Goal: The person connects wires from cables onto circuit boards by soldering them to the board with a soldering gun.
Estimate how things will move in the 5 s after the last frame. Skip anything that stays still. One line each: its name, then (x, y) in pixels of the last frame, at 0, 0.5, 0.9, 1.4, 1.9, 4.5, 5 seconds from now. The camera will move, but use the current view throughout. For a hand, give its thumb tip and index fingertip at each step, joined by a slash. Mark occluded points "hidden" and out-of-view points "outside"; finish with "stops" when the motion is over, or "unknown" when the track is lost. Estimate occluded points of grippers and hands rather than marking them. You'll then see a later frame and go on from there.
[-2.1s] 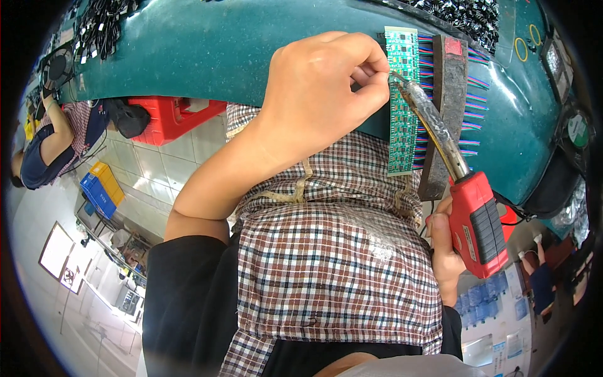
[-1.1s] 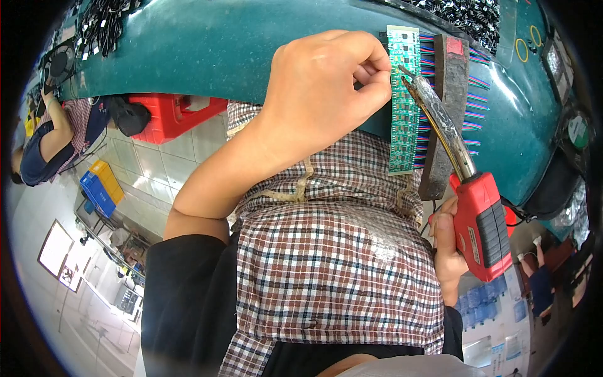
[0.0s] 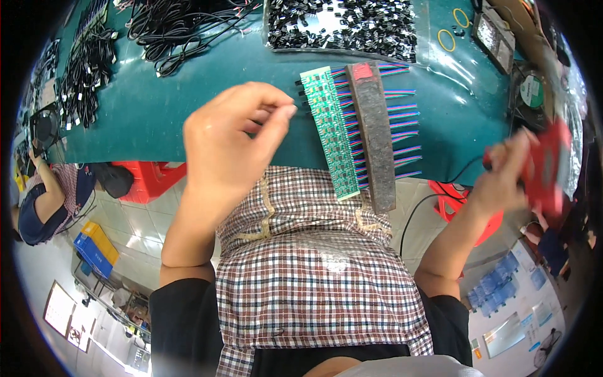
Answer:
red soldering gun: (544, 162) (527, 151) (516, 197) (456, 212) (431, 196) (429, 199) (437, 203)
left hand: (287, 108)/(284, 102) (314, 10)/(309, 9) (323, 4)/(308, 3) (301, 112)/(300, 104) (309, 118)/(311, 111) stops
right hand: (521, 133)/(518, 129) (499, 147)/(502, 140) (478, 195)/(488, 180) (411, 229)/(422, 210) (395, 221)/(397, 199) (402, 220)/(405, 204) (403, 218)/(407, 213)

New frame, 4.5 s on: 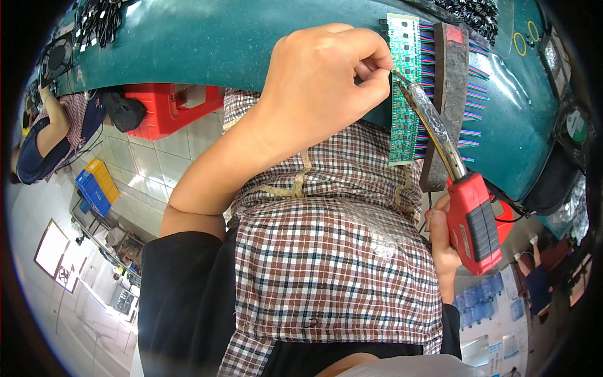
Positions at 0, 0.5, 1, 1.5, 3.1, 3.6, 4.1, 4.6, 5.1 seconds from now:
red soldering gun: (467, 198) (476, 205) (490, 214) (492, 217) (467, 198) (465, 198) (464, 201) (468, 201) (476, 204)
left hand: (375, 71)/(379, 63) (375, 70)/(380, 62) outside outside unknown
right hand: (435, 212)/(443, 196) (440, 210)/(445, 206) (452, 213)/(455, 220) (451, 216)/(453, 221) (431, 212)/(437, 203) (433, 212)/(438, 204) (432, 212)/(436, 207) (436, 211)/(440, 203) (437, 210)/(443, 206)

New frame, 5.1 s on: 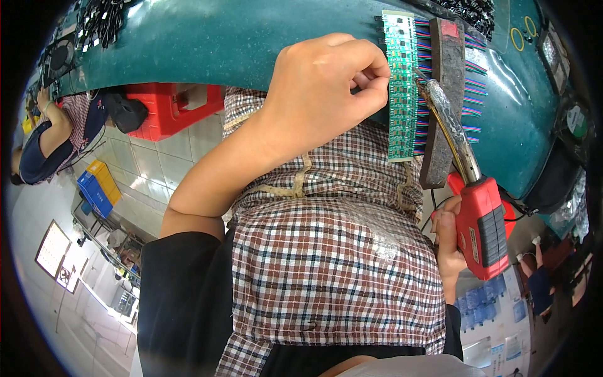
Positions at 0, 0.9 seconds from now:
red soldering gun: (479, 203) (493, 216)
left hand: (372, 79)/(376, 73) outside
right hand: (440, 210)/(446, 205) (451, 216)/(454, 219)

